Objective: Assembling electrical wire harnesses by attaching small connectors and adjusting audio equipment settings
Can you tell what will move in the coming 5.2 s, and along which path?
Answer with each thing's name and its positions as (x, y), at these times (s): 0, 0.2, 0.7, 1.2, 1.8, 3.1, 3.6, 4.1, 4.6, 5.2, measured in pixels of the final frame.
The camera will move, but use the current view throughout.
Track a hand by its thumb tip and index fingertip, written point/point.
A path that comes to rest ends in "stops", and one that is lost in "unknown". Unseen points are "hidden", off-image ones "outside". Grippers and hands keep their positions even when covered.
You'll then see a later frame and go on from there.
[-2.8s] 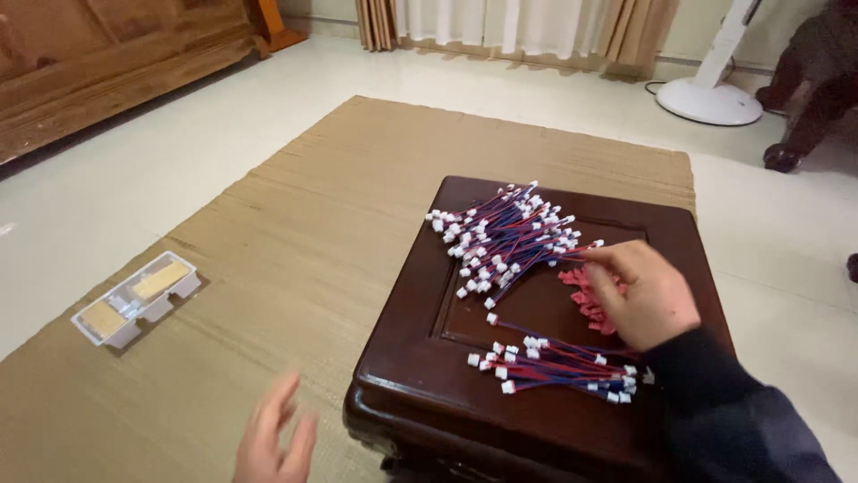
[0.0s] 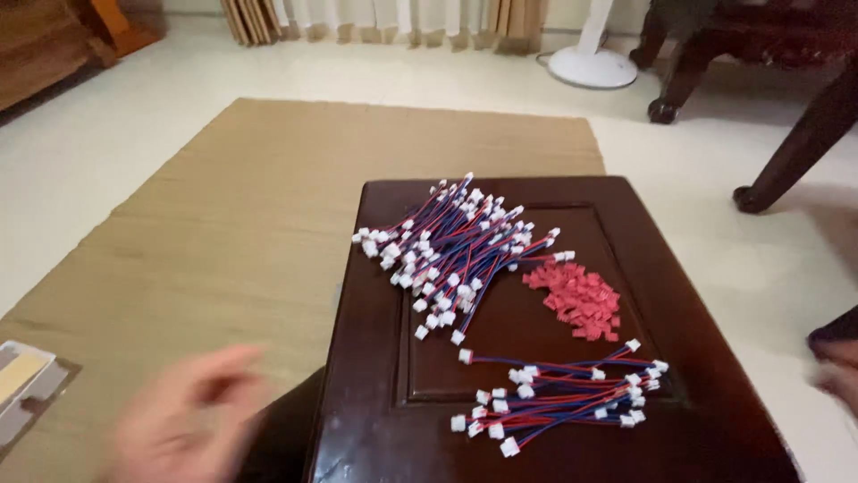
red and blue wire with white plugs: hidden hidden hidden hidden hidden (474, 213) (485, 235) (526, 247) (548, 270) (552, 280)
small red connector clip: hidden hidden hidden hidden hidden hidden hidden (560, 269) (550, 270) (546, 280)
left hand: (259, 397)/(253, 358) (447, 354)/(454, 344) (478, 309)/(472, 303) (483, 297)/(478, 281) (406, 242)/(410, 220) (433, 244)/(429, 241) (449, 241)/(450, 228) (487, 244)/(492, 246) (525, 268)/(519, 247) (526, 271)/(514, 242)
right hand: (820, 378)/(807, 360) (601, 329)/(594, 321) (594, 336)/(591, 323) (586, 341)/(596, 333) (621, 300)/(622, 293) (576, 318)/(576, 313) (571, 321)/(576, 315) (575, 292)/(557, 264) (557, 291)/(555, 269) (555, 293)/(544, 277)

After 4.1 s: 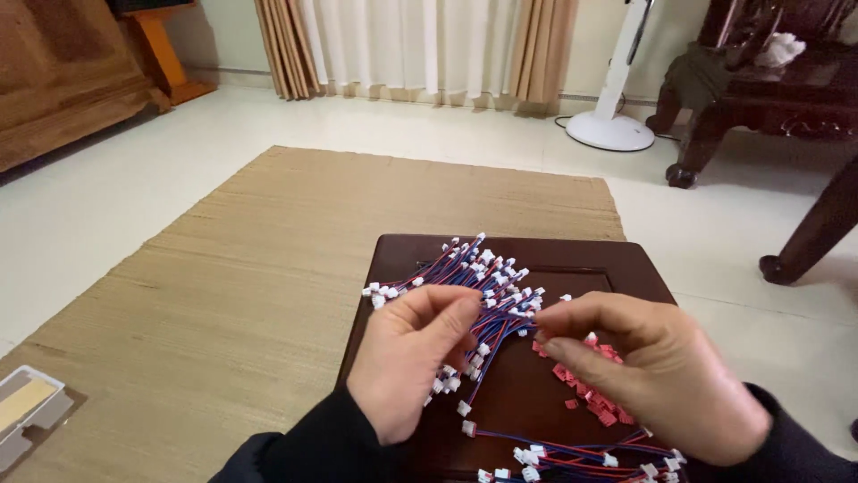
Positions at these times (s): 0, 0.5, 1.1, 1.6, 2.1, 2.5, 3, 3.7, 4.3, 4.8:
red and blue wire with white plugs: (509, 313) (530, 337) (533, 347) (536, 353) (545, 369) (554, 374) (560, 387) hidden hidden hidden
small red connector clip: (540, 337) (531, 338) (526, 348) (523, 353) (526, 371) (527, 380) (539, 387) hidden hidden hidden
left hand: (471, 308)/(478, 308) (507, 333)/(505, 310) (508, 337)/(500, 305) (509, 347)/(498, 307) (513, 360)/(503, 309) (518, 375)/(516, 322) (486, 356)/(492, 314) (437, 363)/(421, 350) (418, 320)/(424, 320) (427, 321)/(431, 314)
right hand: (555, 361)/(537, 331) (537, 359)/(535, 337) (534, 361)/(524, 345) (532, 369)/(519, 354) (536, 386)/(524, 371) (540, 389)/(534, 386) (555, 397)/(538, 380) (548, 356)/(544, 350) (553, 404)/(561, 400) (546, 368)/(550, 362)

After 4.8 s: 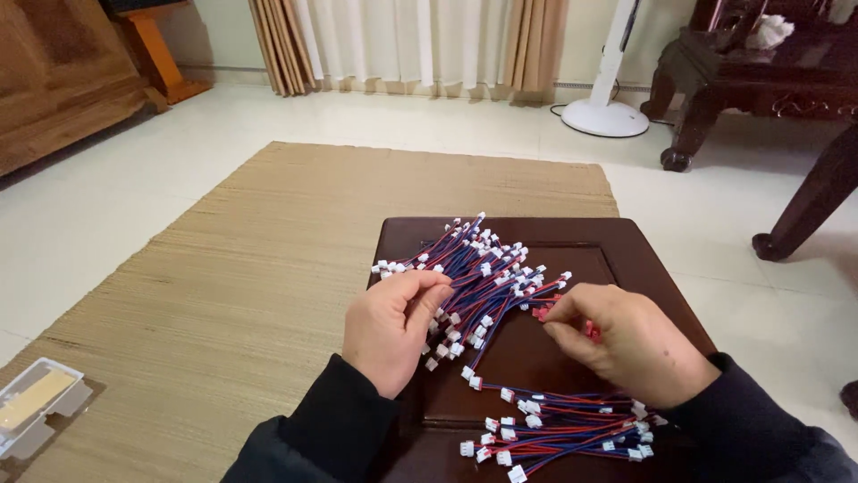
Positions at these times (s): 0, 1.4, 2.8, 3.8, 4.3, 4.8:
red and blue wire with white plugs: (480, 275) (512, 270) (521, 298) (520, 303) (524, 306) hidden
small red connector clip: (544, 319) (530, 268) (503, 295) (505, 306) (506, 311) hidden
left hand: (443, 293)/(446, 287) (479, 277)/(487, 268) (480, 279)/(490, 302) (488, 289)/(500, 311) (495, 301)/(499, 320) (515, 350)/(513, 351)
right hand: (554, 335)/(557, 330) (540, 281)/(526, 268) (503, 308)/(504, 297) (516, 318)/(502, 309) (519, 318)/(511, 311) (557, 455)/(533, 357)

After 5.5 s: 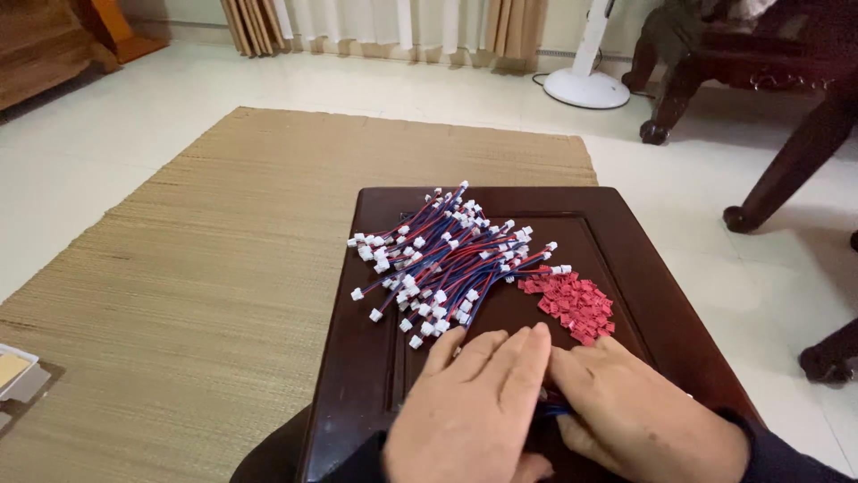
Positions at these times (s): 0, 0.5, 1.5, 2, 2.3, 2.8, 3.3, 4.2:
small bundle of red and blue wires: (550, 407) (532, 412) (110, 364) (167, 426) (213, 477) hidden hidden hidden
red and blue wire with white plugs: hidden hidden (469, 310) (482, 301) (485, 307) (518, 290) (480, 266) (458, 279)
left hand: (542, 467)/(538, 331) (529, 422)/(504, 295) (117, 410)/(113, 405) unknown
right hand: (574, 434)/(540, 371) (564, 437)/(517, 327) (478, 260)/(437, 220) (512, 293)/(494, 280) (498, 278)/(510, 277) (526, 296)/(515, 278) (523, 290)/(516, 247) (520, 276)/(502, 259)

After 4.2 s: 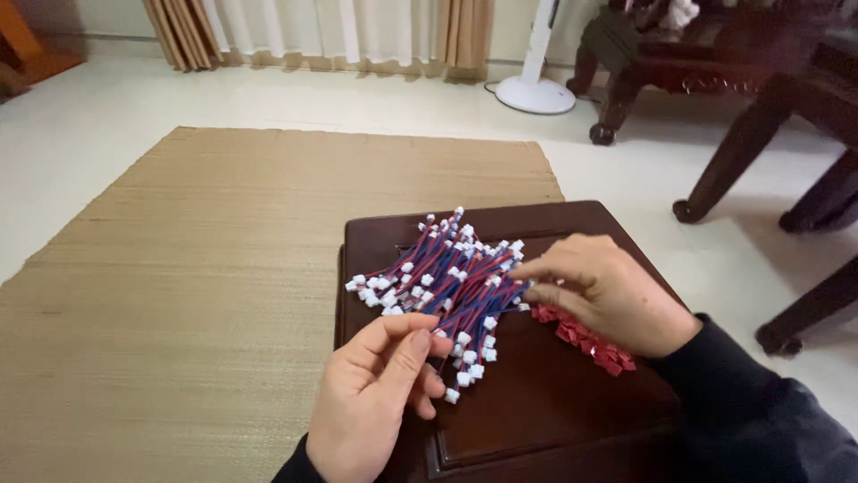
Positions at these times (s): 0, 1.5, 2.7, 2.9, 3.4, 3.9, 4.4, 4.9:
red and blue wire with white plugs: (476, 309) (545, 314) (537, 311) (541, 314) (533, 323) (544, 342) (553, 340) (556, 347)
small red connector clip: hidden hidden (567, 353) (568, 361) (539, 332) (518, 347) (520, 341) (522, 349)
left hand: (420, 339)/(435, 325) (488, 341)/(494, 324) (482, 330)/(486, 320) (484, 332)/(488, 318) (492, 333)/(497, 321) (499, 344)/(490, 311) (497, 344)/(488, 307) (503, 351)/(494, 307)
right hand: (530, 296)/(511, 281) (598, 348)/(596, 349) (579, 368)/(580, 364) (582, 375)/(576, 371) (544, 353)/(530, 324) (523, 360)/(515, 342) (527, 357)/(527, 348) (539, 357)/(522, 351)

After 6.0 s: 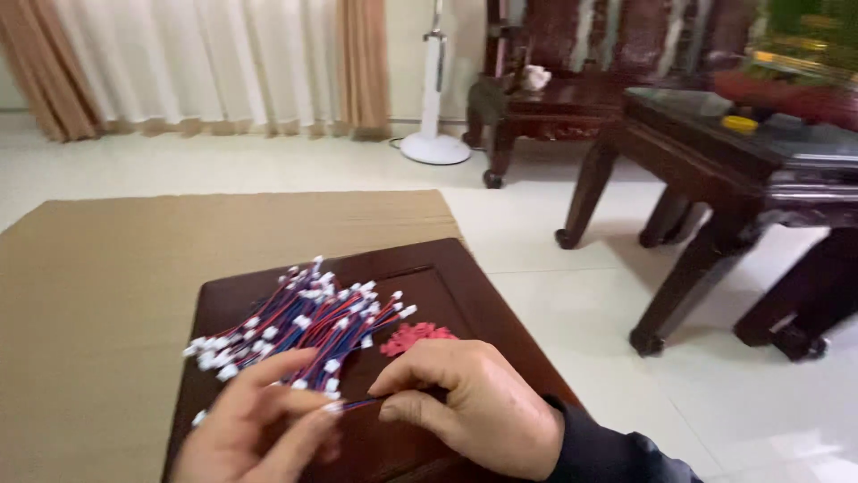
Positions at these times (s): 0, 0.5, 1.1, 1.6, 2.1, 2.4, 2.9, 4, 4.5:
red and blue wire with white plugs: (375, 400) outside hidden hidden hidden hidden hidden hidden hidden
red and blue wire with white plugs: hidden hidden hidden hidden hidden hidden (305, 326) (194, 369) (124, 363)
left hand: (322, 427)/(309, 360) outside outside (328, 392)/(305, 346) (304, 365)/(299, 351) (298, 359)/(283, 354) (284, 360)/(283, 356) (162, 378)/(166, 379) (80, 385)/(80, 371)
right hand: (392, 415)/(386, 400) (445, 371)/(434, 366) (445, 364)/(437, 353) (437, 379)/(440, 370) (442, 355)/(439, 350) (439, 360)/(441, 359) (434, 350)/(422, 343) (427, 333)/(423, 321) (521, 357)/(525, 350)

